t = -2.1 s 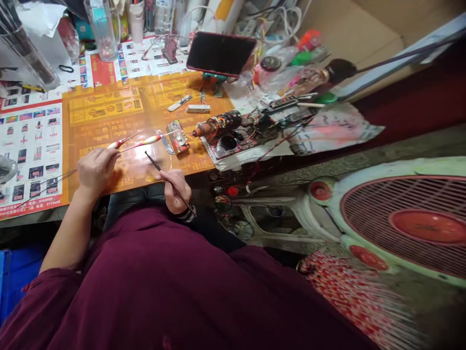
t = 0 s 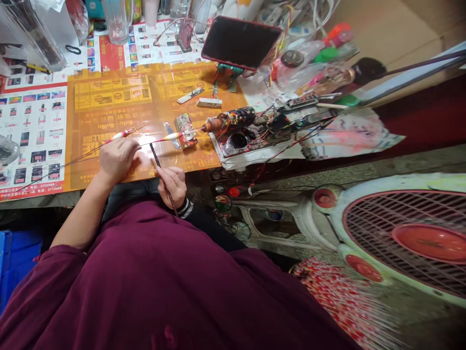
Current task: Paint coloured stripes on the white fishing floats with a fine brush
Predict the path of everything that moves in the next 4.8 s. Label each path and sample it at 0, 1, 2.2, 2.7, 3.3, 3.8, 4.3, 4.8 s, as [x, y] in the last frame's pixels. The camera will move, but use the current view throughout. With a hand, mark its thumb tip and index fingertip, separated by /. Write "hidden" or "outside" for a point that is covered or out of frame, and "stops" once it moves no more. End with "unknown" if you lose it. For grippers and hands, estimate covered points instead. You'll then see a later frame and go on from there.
red and white fishing float: [172, 136] [172, 136] [117, 139] [119, 139] stops
left hand: [138, 145]/[137, 150] [139, 146]/[136, 151] [95, 147]/[95, 151] [88, 146]/[88, 150] [88, 157]/[87, 152] [92, 158]/[90, 154] [94, 154]/[92, 156] [92, 153]/[90, 157]

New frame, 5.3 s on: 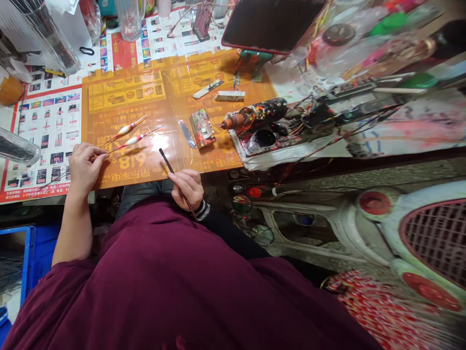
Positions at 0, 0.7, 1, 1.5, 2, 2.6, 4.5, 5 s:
fine black paintbrush: [177, 182] [177, 182] [177, 182] [177, 182] [178, 185] [182, 188] [192, 190] [195, 189]
red and white fishing float: [133, 140] [133, 138] [131, 136] [130, 136] [131, 137] [122, 144] [28, 246] hidden
red and white fishing float: [125, 129] [125, 129] [126, 129] [126, 130] [125, 133] [100, 132] [31, 239] hidden
left hand: [105, 154]/[104, 157] [105, 152]/[104, 155] [107, 150]/[105, 152] [106, 150]/[103, 150] [92, 162]/[88, 161] [81, 175]/[74, 172] outside [95, 249]/[98, 248]
right hand: [174, 185]/[167, 175] [174, 185]/[167, 175] [174, 185]/[165, 175] [174, 185]/[166, 175] [175, 186]/[167, 176] [180, 189]/[172, 183] [191, 191]/[183, 184] [192, 188]/[187, 178]

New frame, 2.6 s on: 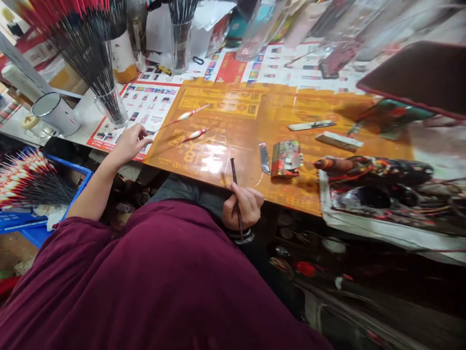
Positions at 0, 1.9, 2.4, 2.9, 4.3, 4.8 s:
fine black paintbrush: [237, 197] [248, 203] [252, 204] [271, 198] [261, 185] [276, 176]
red and white fishing float: [197, 134] [99, 172] hidden hidden hidden hidden
red and white fishing float: [185, 116] [101, 169] hidden hidden hidden hidden
left hand: [149, 145]/[146, 139] [63, 185]/[63, 190] [120, 211]/[121, 212] [133, 226]/[131, 229] [145, 185]/[143, 196] unknown
right hand: [232, 198]/[230, 187] [246, 203]/[238, 195] [250, 201]/[247, 191] [269, 197]/[268, 187] [253, 175]/[253, 168] [268, 163]/[262, 157]

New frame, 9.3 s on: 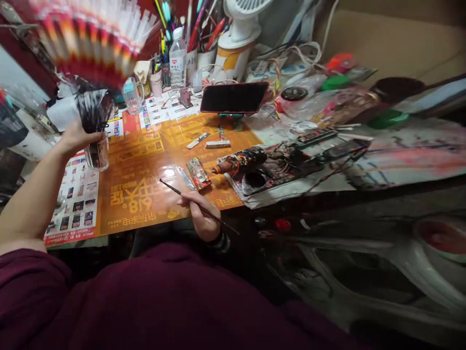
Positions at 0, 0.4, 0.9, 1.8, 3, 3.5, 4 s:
fine black paintbrush: [197, 205] [203, 215] [202, 208] [204, 209] [210, 216] stops
bunch of striped fishing floats: hidden [152, 125] [162, 131] [157, 145] [159, 148] stops
clear glass mug: hidden [104, 173] [113, 166] [94, 184] [72, 211] stops
right hand: [193, 204]/[182, 199] [197, 211]/[190, 205] [197, 208]/[187, 203] [197, 206]/[188, 199] [199, 212]/[193, 204] [197, 210]/[191, 203] [196, 211]/[190, 204]

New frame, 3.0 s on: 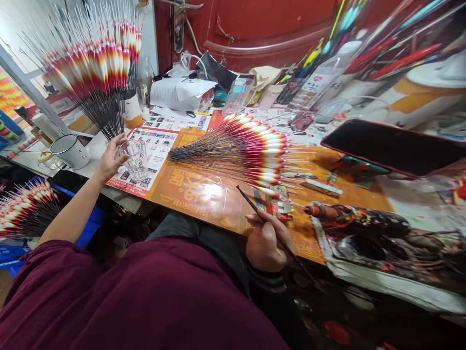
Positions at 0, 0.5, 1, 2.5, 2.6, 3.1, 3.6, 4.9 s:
fine black paintbrush: [275, 233] [270, 230] [271, 231] [276, 224] [272, 225] [270, 228] [268, 227] [272, 222]
clear glass mug: [136, 160] [136, 160] [136, 160] [136, 160] [136, 160] [136, 153] [111, 142] [127, 145]
bunch of striped fishing floats: [91, 80] [88, 82] [92, 63] hidden [242, 35] stops
clear glass mug: hidden [116, 147] [124, 140] hidden [232, 94] stops
left hand: [130, 150]/[123, 135] [128, 146]/[117, 137] [134, 139]/[125, 126] unknown
right hand: [264, 223]/[259, 212] [262, 220]/[257, 211] [259, 220]/[254, 211] [261, 217]/[264, 203] [262, 220]/[260, 207] [262, 218]/[255, 208] [261, 218]/[254, 208] [265, 214]/[254, 202]

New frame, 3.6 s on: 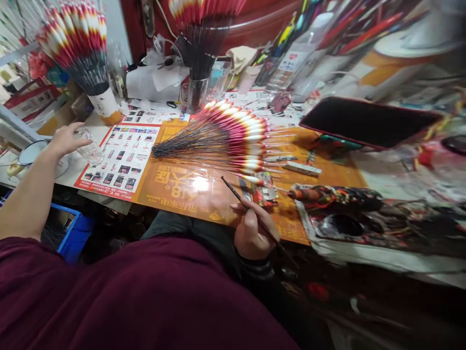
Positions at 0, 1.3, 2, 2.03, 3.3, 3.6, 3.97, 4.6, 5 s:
fine black paintbrush: [255, 219] [258, 214] [397, 297] [411, 310] [315, 249] [320, 247] [306, 242] [276, 238] [277, 240]
clear glass mug: [89, 147] [105, 150] [105, 150] [105, 150] hidden hidden hidden hidden hidden
red and white fishing float: hidden hidden hidden hidden [240, 181] [239, 176] [252, 190] [238, 205] [237, 205]
left hand: [95, 139]/[82, 124] [171, 152]/[166, 123] [195, 140]/[194, 142] [195, 140]/[194, 141] [246, 206]/[260, 207] [247, 216]/[256, 191] [240, 220]/[245, 223] [241, 222]/[235, 230] [236, 217]/[231, 226]
right hand: [247, 210]/[240, 200] [251, 206]/[239, 195] [378, 277]/[366, 257] [386, 283]/[376, 262] [293, 232]/[289, 220] [302, 235]/[296, 221] [288, 230]/[281, 218] [256, 230]/[251, 220] [258, 231]/[251, 222]

